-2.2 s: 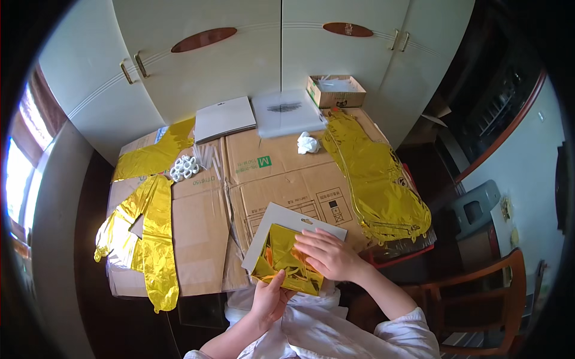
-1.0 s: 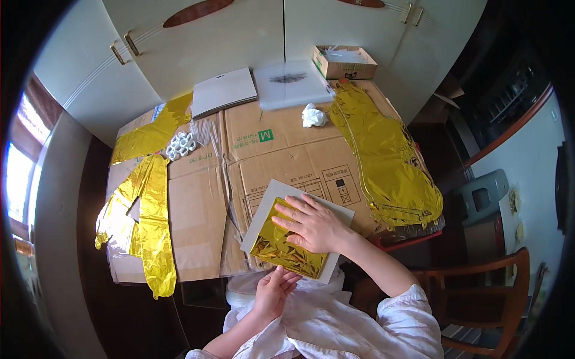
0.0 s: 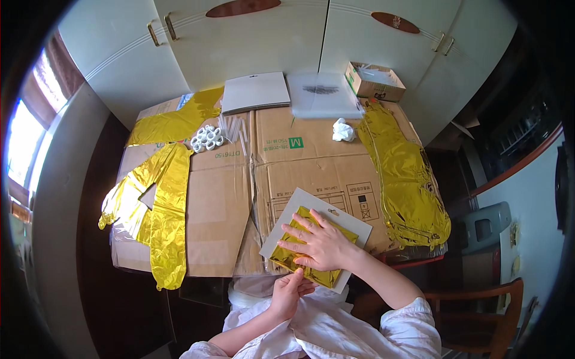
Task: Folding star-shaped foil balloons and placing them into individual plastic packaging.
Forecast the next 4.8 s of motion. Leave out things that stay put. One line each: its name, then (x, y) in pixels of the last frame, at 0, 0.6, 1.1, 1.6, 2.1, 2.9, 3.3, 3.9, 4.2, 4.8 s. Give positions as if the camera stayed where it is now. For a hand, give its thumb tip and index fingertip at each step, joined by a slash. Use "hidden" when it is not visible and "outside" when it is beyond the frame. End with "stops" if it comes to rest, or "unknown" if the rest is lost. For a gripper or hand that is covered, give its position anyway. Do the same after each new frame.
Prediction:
left hand: (297, 269)/(311, 275) (285, 276)/(284, 260) (291, 285)/(288, 259) (254, 253)/(271, 238) (256, 255)/(278, 243) (258, 250)/(277, 245) (265, 244)/(279, 238) (272, 243)/(275, 244) (276, 243)/(278, 247) (277, 244)/(274, 242)
right hand: (296, 261)/(280, 243) (295, 262)/(284, 231) (295, 269)/(286, 229) (295, 274)/(284, 229) (295, 276)/(285, 232) (295, 274)/(278, 256) stops

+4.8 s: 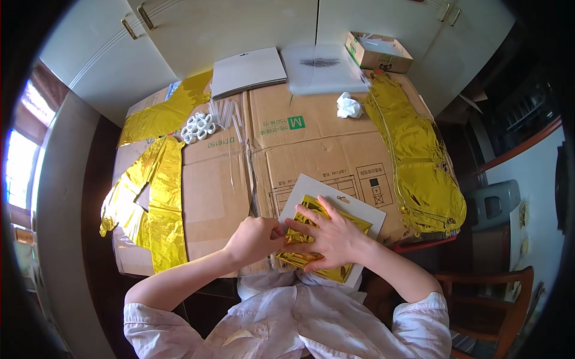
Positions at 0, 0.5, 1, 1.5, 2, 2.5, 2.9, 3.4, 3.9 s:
gold foil balloon: (323, 238) (322, 239) (329, 241) (334, 235) (327, 218) (343, 196) (344, 208) (314, 215) (317, 217)
FALL printed packaging card with gray back: (327, 231) (325, 232) (328, 232) (330, 230) (348, 226) stops
left hand: (283, 237)/(280, 235) (280, 242)/(280, 236) (284, 266)/(285, 263) (281, 256)/(278, 242) (296, 242)/(278, 194) (324, 242)/(327, 211) (298, 246)/(302, 215) (257, 177)/(263, 157) (296, 229)/(292, 205)

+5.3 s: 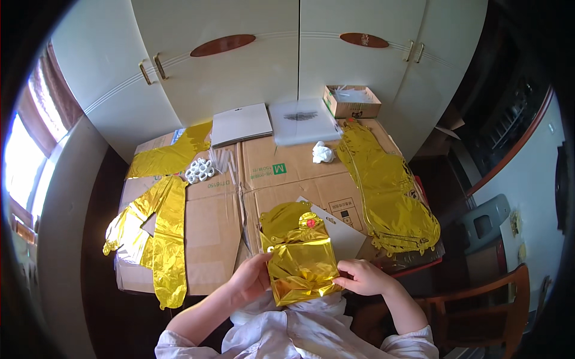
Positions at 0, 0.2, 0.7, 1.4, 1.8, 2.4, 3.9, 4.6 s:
gold foil balloon: (298, 254) (292, 230) (267, 178) (272, 206) (275, 207) (274, 205) (273, 206) (278, 210)
left hand: (269, 253)/(285, 254) (266, 219)/(275, 218) (240, 163)/(247, 162) (235, 174)/(223, 160) (265, 217)/(262, 191) (282, 225)/(281, 198) (292, 225)/(295, 199) (269, 238)/(266, 208)
right hand: (334, 282)/(341, 275) (329, 256)/(334, 250) (300, 190)/(301, 185) (314, 214)/(308, 210) (312, 220)/(307, 209) (296, 231)/(296, 209) (307, 235)/(303, 217) (314, 246)/(313, 226)

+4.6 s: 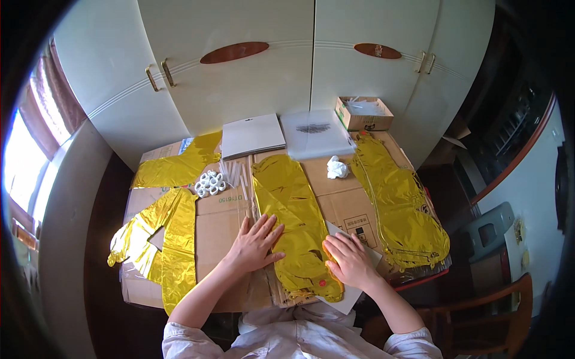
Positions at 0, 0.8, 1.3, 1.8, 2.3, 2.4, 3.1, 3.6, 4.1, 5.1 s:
gold foil balloon: (293, 226) (293, 222) (296, 225) (297, 225) (297, 225) (297, 226) (295, 227) (299, 232) (303, 245) (303, 245)
FALL printed packaging card with gray back: (340, 267) (340, 267) (340, 267) (340, 267) (340, 267) (340, 267) (345, 265) (365, 305) (348, 212) (295, 203)
left hand: (283, 255)/(280, 224) (272, 216)/(263, 188) (282, 212)/(275, 186) (314, 249)/(323, 220) (317, 252)/(324, 229) (318, 251)/(323, 227) (313, 232)/(320, 210) (317, 239)/(322, 214) (282, 204)/(283, 189) (268, 215)/(266, 204)
right hand: (329, 263)/(327, 242) (298, 269)/(292, 245) (311, 269)/(309, 250) (324, 261)/(327, 241) (325, 260)/(325, 242) (324, 261)/(324, 242) (336, 302)/(333, 278) (392, 329)/(384, 321) (388, 185)/(382, 179) (312, 213)/(309, 188)

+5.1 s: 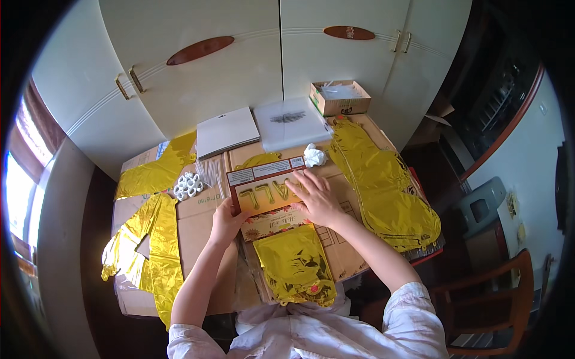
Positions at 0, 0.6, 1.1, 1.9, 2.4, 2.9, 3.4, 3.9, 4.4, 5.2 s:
left hand: (248, 212)/(245, 201) (247, 214)/(244, 201) (247, 216)/(233, 192) (266, 244)/(268, 212) (265, 260)/(269, 214) (270, 272)/(270, 231) (284, 299)/(280, 258) (275, 297)/(267, 256) (272, 299)/(260, 261) (266, 298)/(257, 263)
right hand: (293, 205)/(287, 180) (286, 224)/(274, 210) (287, 229)/(276, 219) stops

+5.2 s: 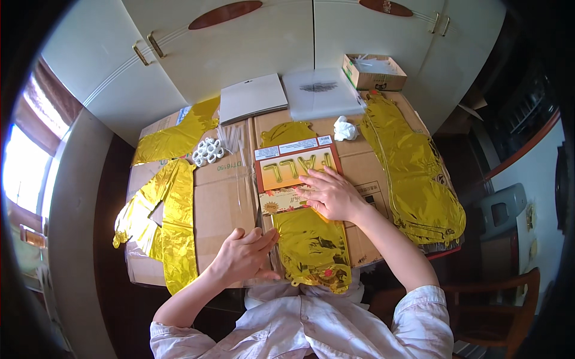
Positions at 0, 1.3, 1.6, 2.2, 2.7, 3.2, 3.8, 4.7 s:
gold foil balloon: (305, 217) (307, 231) (309, 232) (310, 239) (301, 193) (299, 190) stops
FALL printed packaging card with gray back: (298, 174) (300, 192) stops
left hand: (279, 276)/(273, 237) (297, 272)/(311, 251) (298, 277)/(311, 261) (290, 245)/(295, 234) (285, 209)/(280, 216) (281, 201)/(272, 211) (285, 218)/(267, 214) (331, 266)/(321, 224)
right hand: (308, 202)/(297, 191) (333, 215)/(314, 209) (333, 214)/(313, 210) (335, 211)/(317, 208) (339, 204)/(336, 182) (334, 214)/(332, 188) (335, 211)/(330, 193) (336, 211)/(327, 197)

